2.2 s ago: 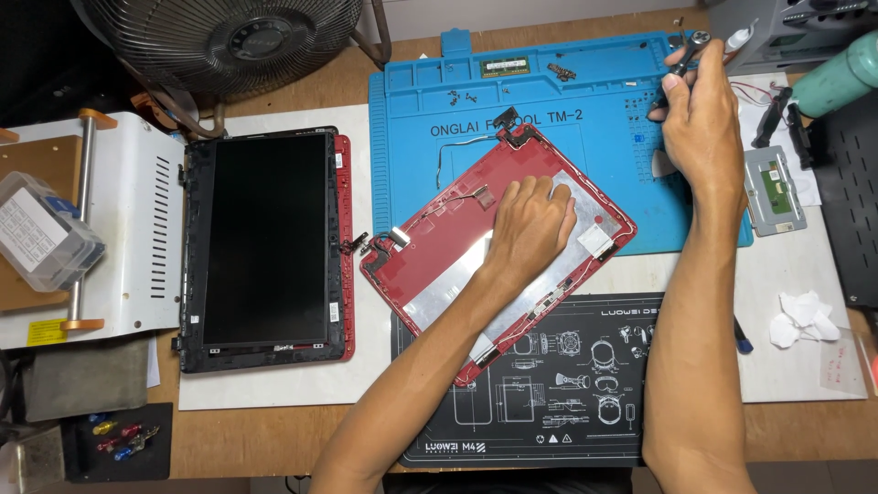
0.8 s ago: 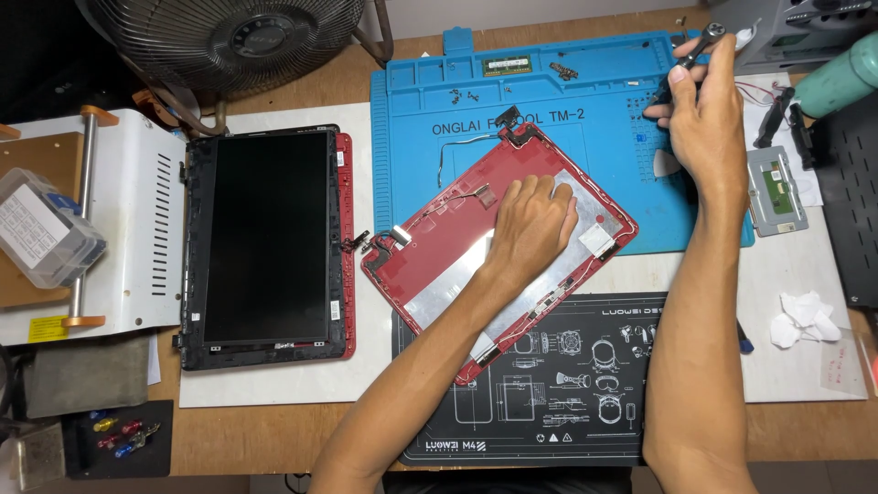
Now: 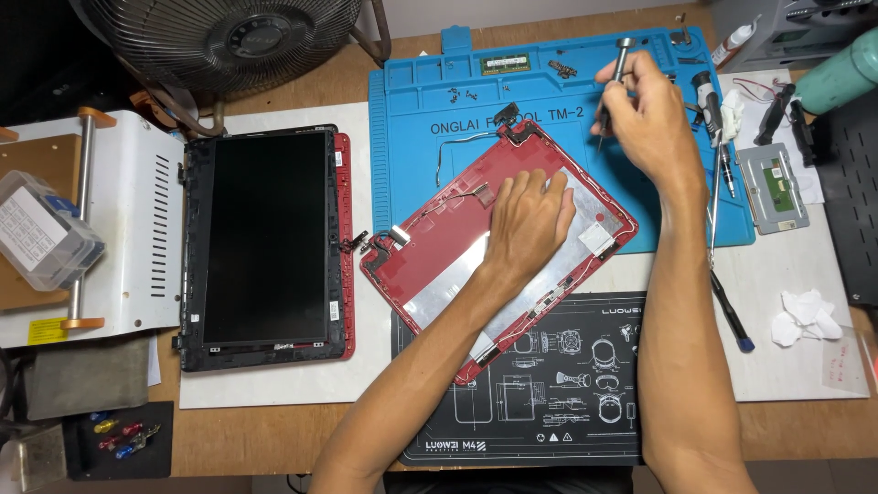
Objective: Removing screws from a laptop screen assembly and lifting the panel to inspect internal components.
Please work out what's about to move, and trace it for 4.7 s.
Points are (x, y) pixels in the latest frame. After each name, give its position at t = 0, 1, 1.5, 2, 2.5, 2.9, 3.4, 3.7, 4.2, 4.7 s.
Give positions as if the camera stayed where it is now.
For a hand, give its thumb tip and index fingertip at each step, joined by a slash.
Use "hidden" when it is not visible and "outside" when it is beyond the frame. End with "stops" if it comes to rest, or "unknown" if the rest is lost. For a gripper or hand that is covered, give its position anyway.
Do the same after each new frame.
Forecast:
black precision screwdriver with silver cap: (615, 82) (594, 92) (587, 96) (592, 87) (574, 103) (560, 106) (575, 103) (577, 99) (700, 75) (684, 88)
black metal laptop hinge: (513, 123) (513, 123) (513, 123) (513, 123) (513, 123) (514, 113) (512, 114) (517, 110) (644, 54) (639, 61)
left hand: (569, 192)/(560, 185) (548, 181)/(528, 136) (548, 182)/(528, 132) (548, 180)/(528, 128) (548, 179)/(529, 126) (549, 179)/(530, 131) (547, 179)/(528, 127) (551, 181)/(536, 126) (557, 185)/(553, 131) (558, 188)/(557, 152)
right hand: (616, 88)/(600, 84) (593, 96)/(582, 96) (583, 97)/(574, 103) (580, 80)/(579, 113) (542, 102)/(577, 130) (527, 106)/(557, 136) (542, 104)/(563, 125) (548, 99)/(568, 126) (679, 65)/(672, 69) (671, 65)/(655, 75)

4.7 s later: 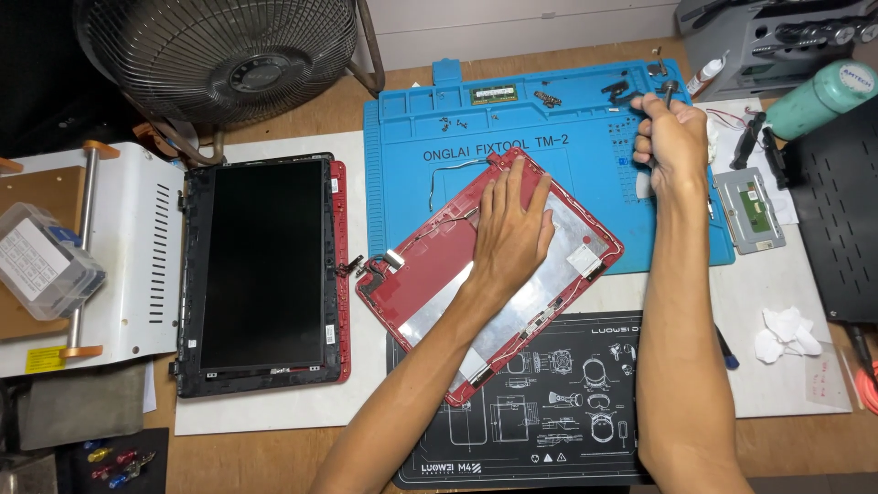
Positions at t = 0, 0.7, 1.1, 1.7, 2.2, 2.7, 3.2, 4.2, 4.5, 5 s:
black precision screwdriver with silver cap: (663, 117) (633, 123) (591, 129) (562, 150) (552, 158) (553, 156) (554, 155) (556, 155) (559, 151) (555, 147)
left hand: (547, 212)/(545, 178) (548, 214)/(546, 181) (549, 214)/(546, 180) (526, 197)/(523, 174) (528, 199)/(519, 162) (530, 199)/(528, 189) (531, 202)/(527, 197) (483, 235)/(453, 179) (483, 239)/(450, 187) (487, 234)/(445, 181)
right hand: (649, 96)/(635, 104) (638, 87)/(604, 104) (577, 119)/(569, 133) (550, 151)/(552, 159) (542, 159)/(544, 165) (543, 160)/(543, 166) (544, 159)/(544, 167) (550, 147)/(548, 160) (555, 139)/(551, 158) (550, 134)/(548, 154)

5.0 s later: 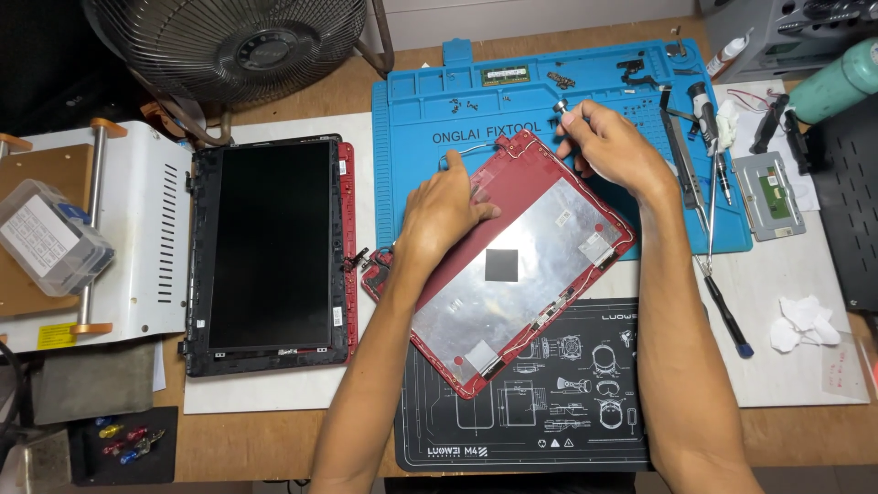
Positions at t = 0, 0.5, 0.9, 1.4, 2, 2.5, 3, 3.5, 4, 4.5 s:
red laptop lid back cover: (498, 262) (504, 239) (517, 175) (508, 113) (493, 231) (486, 287) (490, 270) (491, 265) (494, 266) (491, 272)
black precision screwdriver with silver cap: (569, 129) (602, 114) (680, 79) (696, 65) (675, 96) (643, 90) (586, 90) (578, 84) (592, 80) (578, 93)
left hand: (497, 218)/(455, 164) (517, 169)/(486, 150) (353, 94)/(339, 79) (373, 115)/(376, 69) (390, 139)/(424, 106) (431, 162)/(475, 149) (439, 162)/(473, 149) (439, 160)/(470, 148) (444, 157)/(475, 147) (446, 165)/(477, 152)
right hand: (565, 116)/(561, 137) (560, 131)/(596, 127) (633, 80)/(674, 88) (658, 64)/(691, 77) (696, 50)/(665, 69) (644, 70)/(651, 88) (589, 84)/(590, 67) (580, 73)/(585, 66) (552, 119)/(571, 84) (551, 127)/(562, 103)

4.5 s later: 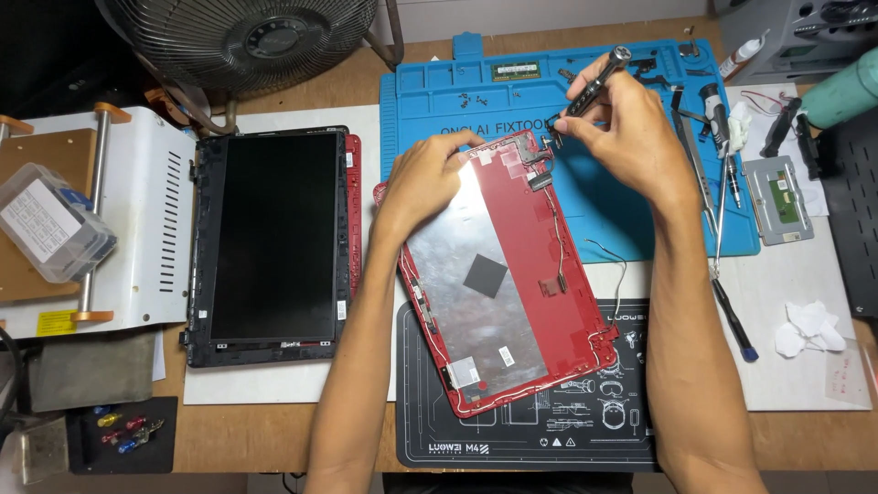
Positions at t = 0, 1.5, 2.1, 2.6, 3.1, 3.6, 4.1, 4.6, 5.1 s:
black precision screwdriver with silver cap: (591, 89) (672, 94) (617, 83) (575, 116) (577, 116) (575, 120) (575, 118) (582, 112) (570, 121)
left hand: (454, 160)/(485, 147) (450, 164)/(472, 153) (472, 155)/(485, 148) (531, 171)/(500, 140) (507, 167)/(494, 137) (500, 163)/(482, 124) (519, 171)/(520, 138) (529, 193)/(559, 174) (528, 191)/(557, 173)
right hand: (562, 124)/(575, 100) (651, 136)/(652, 113) (596, 93)/(598, 100) (561, 137)/(568, 125) (567, 136)/(573, 111) (564, 138)/(569, 123) (565, 134)/(569, 119) (574, 130)/(578, 111) (564, 135)/(566, 117)

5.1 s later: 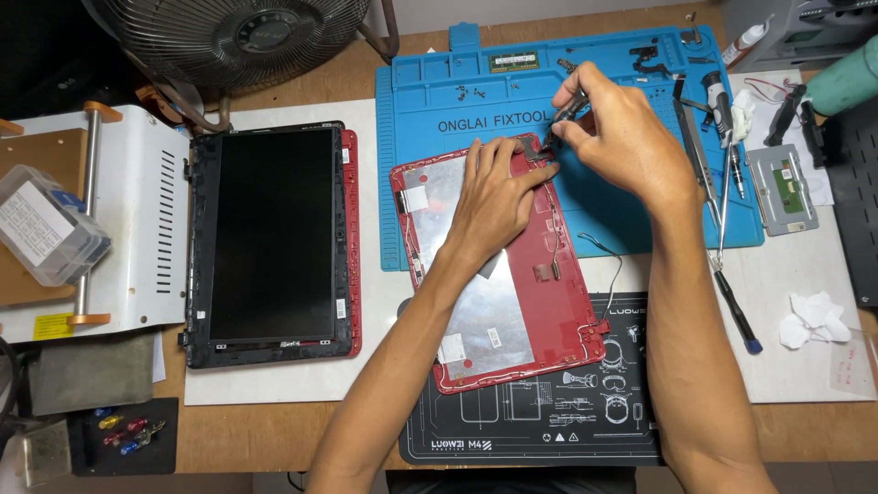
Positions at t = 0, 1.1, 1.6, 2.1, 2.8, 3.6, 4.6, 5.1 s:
black precision screwdriver with silver cap: (568, 113) (556, 110) (554, 109) (542, 111) (546, 112) (549, 107) (579, 91) (682, 75)
right hand: (562, 127)/(564, 109) (551, 123)/(540, 112) (528, 125)/(538, 121) (533, 125)/(545, 115) (531, 127)/(536, 117) (539, 124)/(532, 108) (565, 107)/(559, 91) (671, 80)/(668, 76)

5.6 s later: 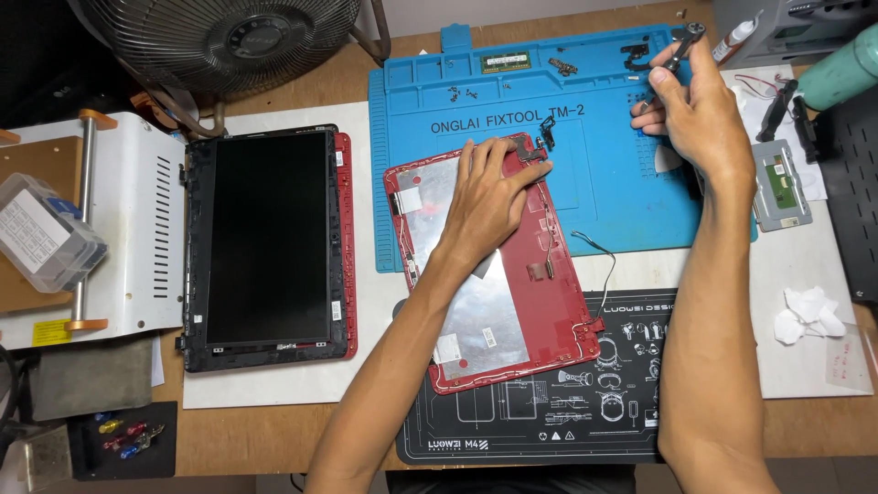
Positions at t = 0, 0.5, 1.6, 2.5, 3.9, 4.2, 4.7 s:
black precision screwdriver with silver cap: (669, 66) (684, 56) (588, 59) (541, 86) (542, 98) stops
right hand: (660, 69)/(656, 66) (677, 59)/(670, 58) (579, 70)/(567, 58) (531, 96)/(529, 93) (531, 107)/(535, 98) stops

